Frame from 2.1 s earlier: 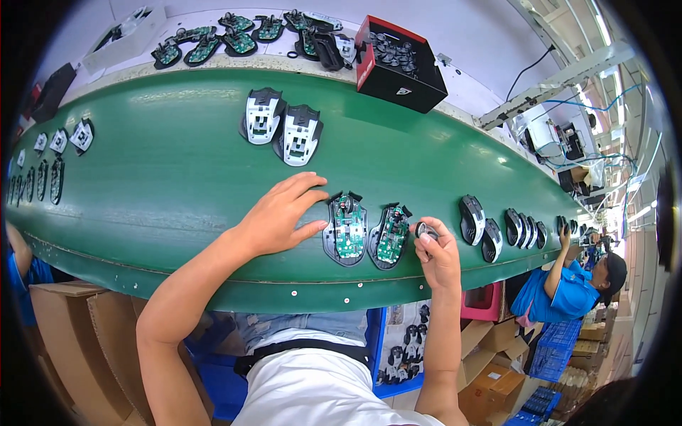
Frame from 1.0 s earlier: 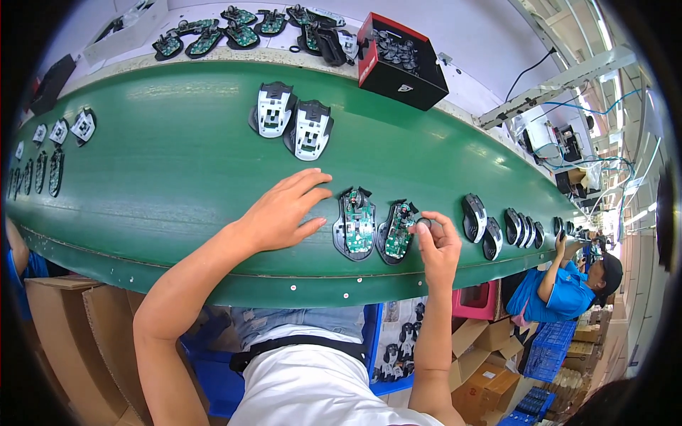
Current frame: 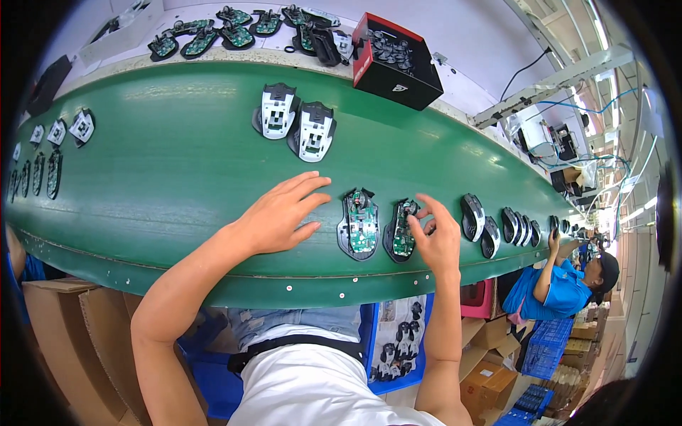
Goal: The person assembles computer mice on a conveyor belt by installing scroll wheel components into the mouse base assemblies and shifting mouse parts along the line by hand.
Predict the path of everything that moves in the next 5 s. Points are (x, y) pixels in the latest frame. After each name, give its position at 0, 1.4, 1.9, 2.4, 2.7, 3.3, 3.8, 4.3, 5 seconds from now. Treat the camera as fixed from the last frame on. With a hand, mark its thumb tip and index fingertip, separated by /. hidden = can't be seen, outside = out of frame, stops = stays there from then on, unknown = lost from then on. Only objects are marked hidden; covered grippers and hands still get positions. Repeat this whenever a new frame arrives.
black and silver mouse top shell: (314, 132) (314, 132) (315, 128) (354, 134) (432, 217) (394, 226) (407, 217) (411, 212) (418, 216)
black scroll wheel: (410, 208) (394, 201) (394, 201) (394, 201) (394, 201) hidden hidden hidden hidden
black scroll wheel: hidden hidden (247, 173) (253, 167) (261, 172) (262, 182) (266, 187) (268, 187) (273, 186)
left hand: (314, 224)/(325, 198) (328, 235)/(343, 206) (256, 139)/(258, 164) (273, 158)/(269, 168) (280, 164)/(273, 173) (281, 172)/(273, 181) (283, 178)/(275, 185) (287, 182)/(277, 189) (288, 183)/(281, 188)
right hand: (413, 219)/(419, 201) (420, 201)/(425, 180) (299, 136)/(306, 103) (343, 140)/(365, 91) (430, 212)/(436, 175) (395, 206)/(398, 187) (403, 213)/(396, 190) (415, 194)/(408, 179) (426, 193)/(419, 176)

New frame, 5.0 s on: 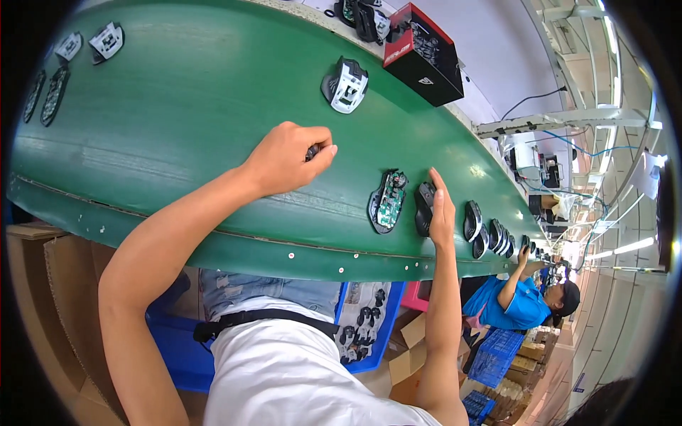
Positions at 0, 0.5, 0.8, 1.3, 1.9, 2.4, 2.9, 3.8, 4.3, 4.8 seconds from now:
black and silver mouse top shell: (347, 86) (347, 86) (352, 91) (415, 178) (415, 189) (420, 197) (411, 202) (391, 210) (394, 215) (407, 215)
black scroll wheel: (313, 152) (307, 153) (293, 146) (287, 149) (283, 154) (285, 162) (301, 169) (315, 178) (327, 181) (333, 176)
left hand: (333, 152)/(320, 156) (325, 152)/(314, 156) (314, 145)/(305, 146) (307, 147)/(295, 150) (305, 155)/(293, 160) (306, 162)/(295, 165) (321, 169)/(311, 171) (331, 177)/(319, 179) (336, 178)/(325, 179) (347, 180)/(336, 181)
right hand: (439, 190)/(432, 173) (395, 153)/(404, 131) (314, 82)/(333, 60) (382, 177)/(391, 153) (386, 190)/(398, 167) (399, 193)/(414, 171) (403, 205)/(420, 185) (395, 216)/(393, 193) (405, 210)/(403, 191) (421, 191)/(417, 172)

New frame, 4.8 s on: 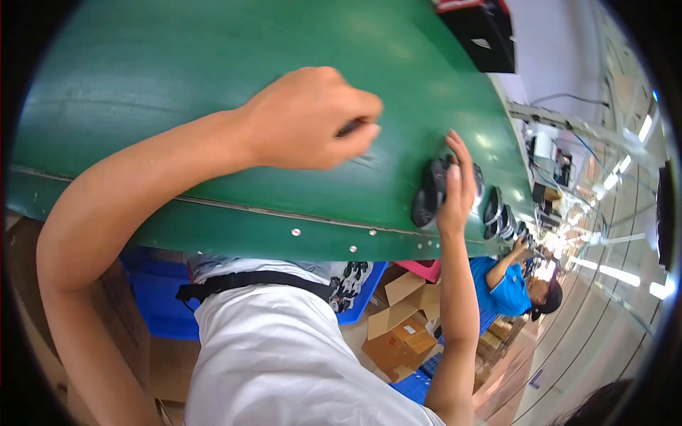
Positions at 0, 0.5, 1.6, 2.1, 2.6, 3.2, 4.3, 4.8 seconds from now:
black and silver mouse top shell: (432, 193) (438, 198) (444, 196) (443, 195) (460, 187) (497, 194) stops
black scroll wheel: (350, 128) (329, 124) (330, 128) (326, 127) (320, 126) (321, 2) (380, 141) (383, 145)
left hand: (369, 138)/(353, 135) (355, 129)/(340, 127) (354, 132)/(342, 131) (351, 131)/(339, 130) (342, 130)/(331, 127) outside unknown
right hand: (453, 166)/(450, 140) (461, 178)/(457, 160) (431, 201)/(446, 178) (432, 196)/(446, 177) (446, 181)/(466, 168) (453, 141)/(476, 121) (370, 136)/(373, 129) (373, 141)/(378, 135)

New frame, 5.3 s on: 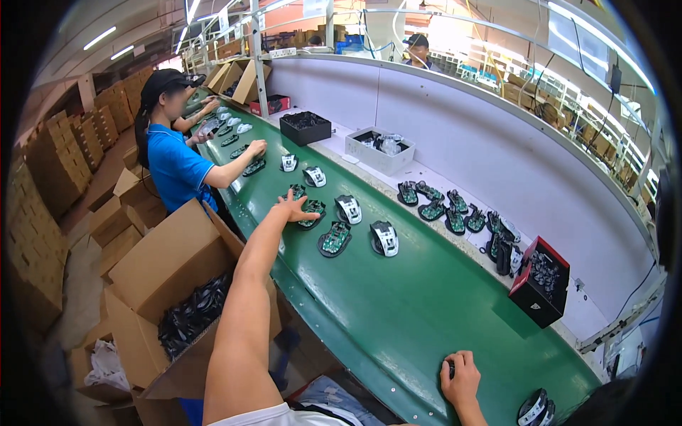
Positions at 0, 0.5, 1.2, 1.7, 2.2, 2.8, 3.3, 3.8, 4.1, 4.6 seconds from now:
mouse base with green circuit board: (335, 239) (352, 252) (411, 323) (479, 381) stops
mouse base with green circuit board: (311, 213) (334, 233) (391, 295) (451, 363) (444, 368) (449, 374) stops
mouse base with green circuit board: (295, 196) (316, 215) (366, 272) (436, 322) (449, 323) (461, 334) stops
black scroll wheel: (451, 368) (452, 370) (458, 369) (496, 357) (499, 367) (473, 376) (472, 368) (486, 374) stops
black scroll wheel: hidden hidden hidden hidden hidden (479, 387) (483, 386) (495, 388) (496, 388) hidden
left hand: (320, 218)/(305, 196) (353, 253)/(338, 218) (393, 323)/(390, 286) (448, 364)/(472, 330) (449, 358)/(463, 343) (459, 381)/(478, 369) (458, 379)/(473, 360) (452, 379)/(472, 367) (442, 400)/(463, 392) (441, 401)/(465, 394)
right hand: (446, 365)/(449, 362) (445, 366)/(449, 362) (448, 365)/(453, 361) (486, 354)/(488, 349) (491, 366)/(492, 358) (466, 380)/(475, 361) (467, 379)/(473, 364) (482, 385)/(488, 372) stops

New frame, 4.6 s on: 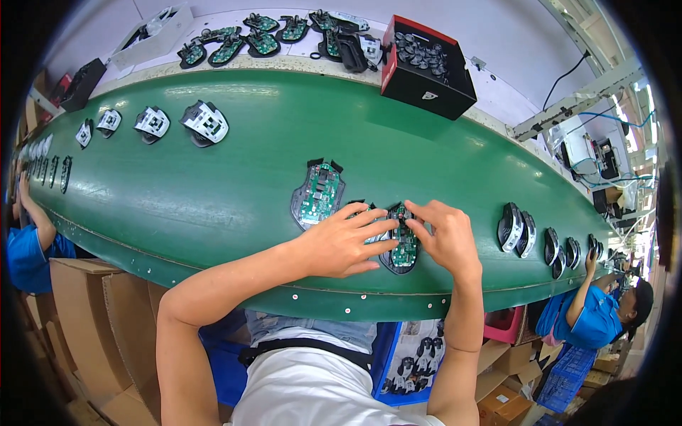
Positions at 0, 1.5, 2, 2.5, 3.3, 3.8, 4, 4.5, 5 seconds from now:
mouse base with green circuit board: (368, 229) (371, 244) (356, 248) (343, 247) (332, 248) (328, 246) (329, 249) (321, 257) (328, 267)
mouse base with green circuit board: (319, 194) (319, 194) (322, 205) (306, 193) (303, 193) (302, 189) (302, 194) (294, 200) (296, 205)
black scroll wheel: (404, 213) (412, 220) (405, 235) stops
black scroll wheel: hidden (427, 205) (441, 219) (371, 221) (358, 219) (355, 218) (355, 218) (361, 232) (361, 232)
left hand: (371, 264)/(394, 245) (374, 266)/(397, 236) (340, 253)/(354, 198) (348, 266)/(364, 227) (345, 261)/(364, 232) (344, 262)/(364, 233) (341, 265)/(364, 234) (343, 250)/(359, 214) (330, 215)/(318, 211)
right hand: (411, 221)/(409, 202) (409, 197)/(406, 188) (436, 218)/(438, 198) (387, 230)/(388, 210) (379, 224)/(388, 205) (379, 227)/(384, 215) (381, 227)/(382, 210) (384, 202)/(386, 175) (411, 65)/(422, 61)

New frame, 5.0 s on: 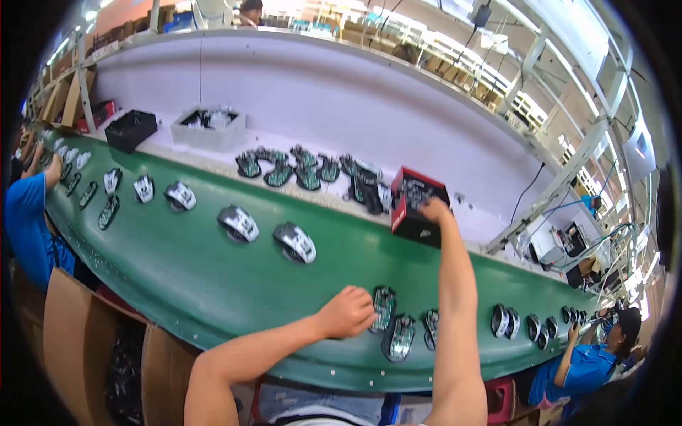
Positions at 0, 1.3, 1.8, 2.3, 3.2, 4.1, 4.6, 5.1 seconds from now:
handful of black scroll wheels: hidden (420, 197) (353, 309) (356, 315) (346, 314) (350, 319) (351, 322) (355, 323)
black scroll wheel: hidden hidden hidden hidden (368, 316) (407, 299) stops
left hand: (374, 319)/(364, 317) (362, 303)/(357, 303) (343, 279)/(367, 288) (347, 291)/(366, 298) (344, 289)/(359, 303) (353, 296)/(367, 311) (361, 304)/(370, 315) (365, 306)/(374, 317)
right hand: (415, 208)/(422, 204) (414, 192)/(415, 189) (347, 326)/(347, 310) (363, 322)/(366, 301) (366, 323)/(365, 310) (407, 307)/(407, 290) (408, 309)/(409, 293) (427, 285)/(423, 273)

